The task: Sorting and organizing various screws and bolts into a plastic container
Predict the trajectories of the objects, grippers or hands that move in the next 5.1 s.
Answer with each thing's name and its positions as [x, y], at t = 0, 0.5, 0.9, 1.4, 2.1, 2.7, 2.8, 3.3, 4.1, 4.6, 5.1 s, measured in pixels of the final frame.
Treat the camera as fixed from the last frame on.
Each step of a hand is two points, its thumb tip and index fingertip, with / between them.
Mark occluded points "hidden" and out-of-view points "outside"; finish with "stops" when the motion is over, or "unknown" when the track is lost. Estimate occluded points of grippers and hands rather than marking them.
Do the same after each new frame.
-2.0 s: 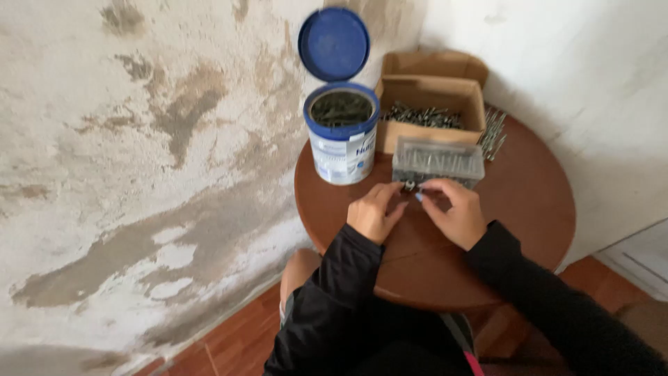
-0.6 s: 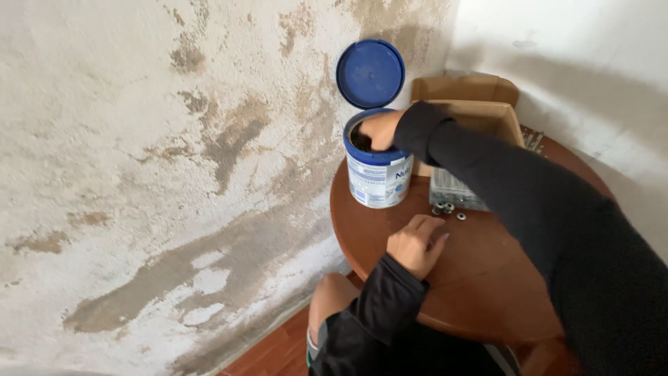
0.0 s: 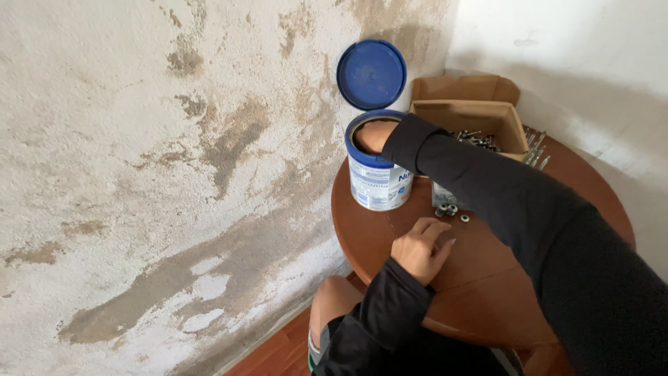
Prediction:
long silver screw: hidden [398, 106] [499, 136] [464, 169] [466, 170] stops
left hand: [450, 241]/[448, 227] [450, 241]/[449, 225] [433, 182]/[433, 168] [436, 156]/[442, 179] [441, 164]/[441, 180] [443, 163]/[450, 184] [441, 164]/[448, 185] [445, 172]/[444, 173] [451, 171]/[449, 172] [449, 166]/[450, 180] [449, 169]/[447, 172]
right hand: [355, 148]/[350, 148] [420, 113]/[400, 97] [504, 160]/[494, 113] [488, 177]/[482, 163] [480, 178]/[483, 149] [482, 171]/[489, 144] [480, 175]/[486, 147] [482, 173]/[488, 145] [479, 177]/[484, 153] stops

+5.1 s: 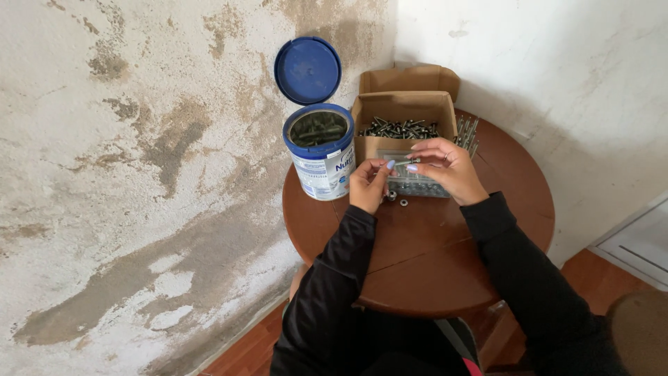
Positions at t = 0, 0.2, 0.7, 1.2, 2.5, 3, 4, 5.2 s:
right hand: [407, 169]/[414, 145] [410, 172]/[415, 145] [412, 170]/[418, 143] [409, 173]/[415, 144] [409, 175]/[418, 137] stops

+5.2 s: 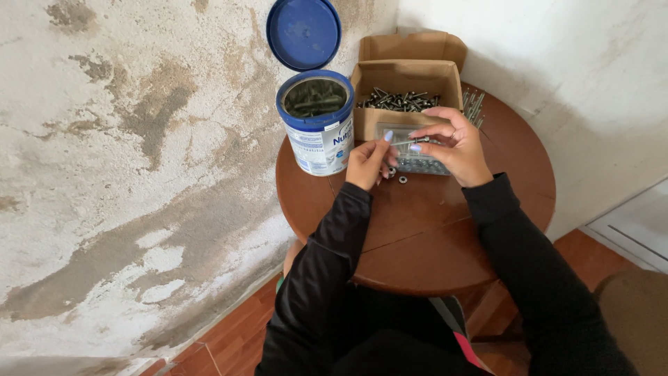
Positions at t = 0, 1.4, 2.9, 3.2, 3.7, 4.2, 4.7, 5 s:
left hand: [389, 135]/[395, 152] [391, 141]/[393, 157] [397, 148]/[398, 148] [397, 142]/[396, 145] [396, 147]/[398, 157] [401, 144]/[398, 149] [395, 145]/[399, 158] [399, 150]/[399, 148]

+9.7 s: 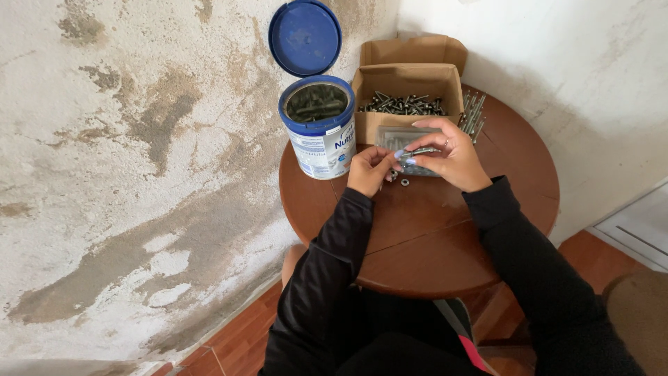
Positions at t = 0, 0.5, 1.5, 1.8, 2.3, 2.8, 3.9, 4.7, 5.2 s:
long silver screw: [415, 153] [413, 154] [415, 152] [415, 153] [414, 154] [408, 152] [411, 149] [401, 153] [402, 153]
left hand: [398, 153]/[396, 158] [397, 149]/[399, 169] [398, 154]/[399, 153] [400, 153]/[399, 157] [397, 150]/[401, 161] [397, 150]/[402, 155] [395, 146]/[401, 150] [404, 159]/[400, 148] [405, 158]/[400, 145]
right hand: [409, 162]/[415, 122] [408, 164]/[413, 124] [408, 162]/[415, 122] [409, 161]/[416, 121] [408, 164]/[414, 124] [411, 151]/[416, 123] [424, 135]/[418, 121] [417, 149]/[416, 121] [419, 145]/[413, 125]

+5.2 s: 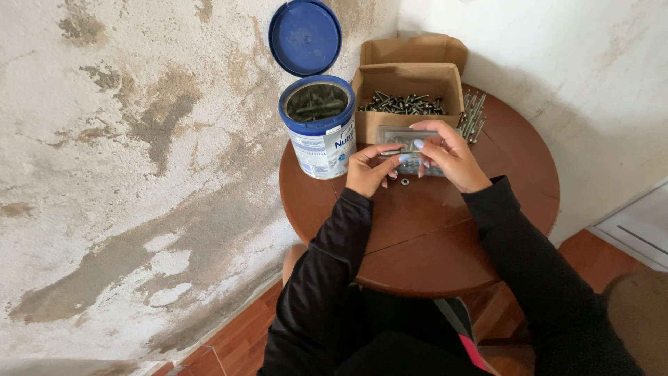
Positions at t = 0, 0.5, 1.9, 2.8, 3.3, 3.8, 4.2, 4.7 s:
right hand: [419, 145]/[413, 125] [422, 137]/[417, 122] [420, 142]/[417, 125] [422, 139]/[422, 117] [419, 143]/[420, 120] [415, 155]/[424, 114] [420, 144]/[415, 126] [416, 149]/[419, 122]

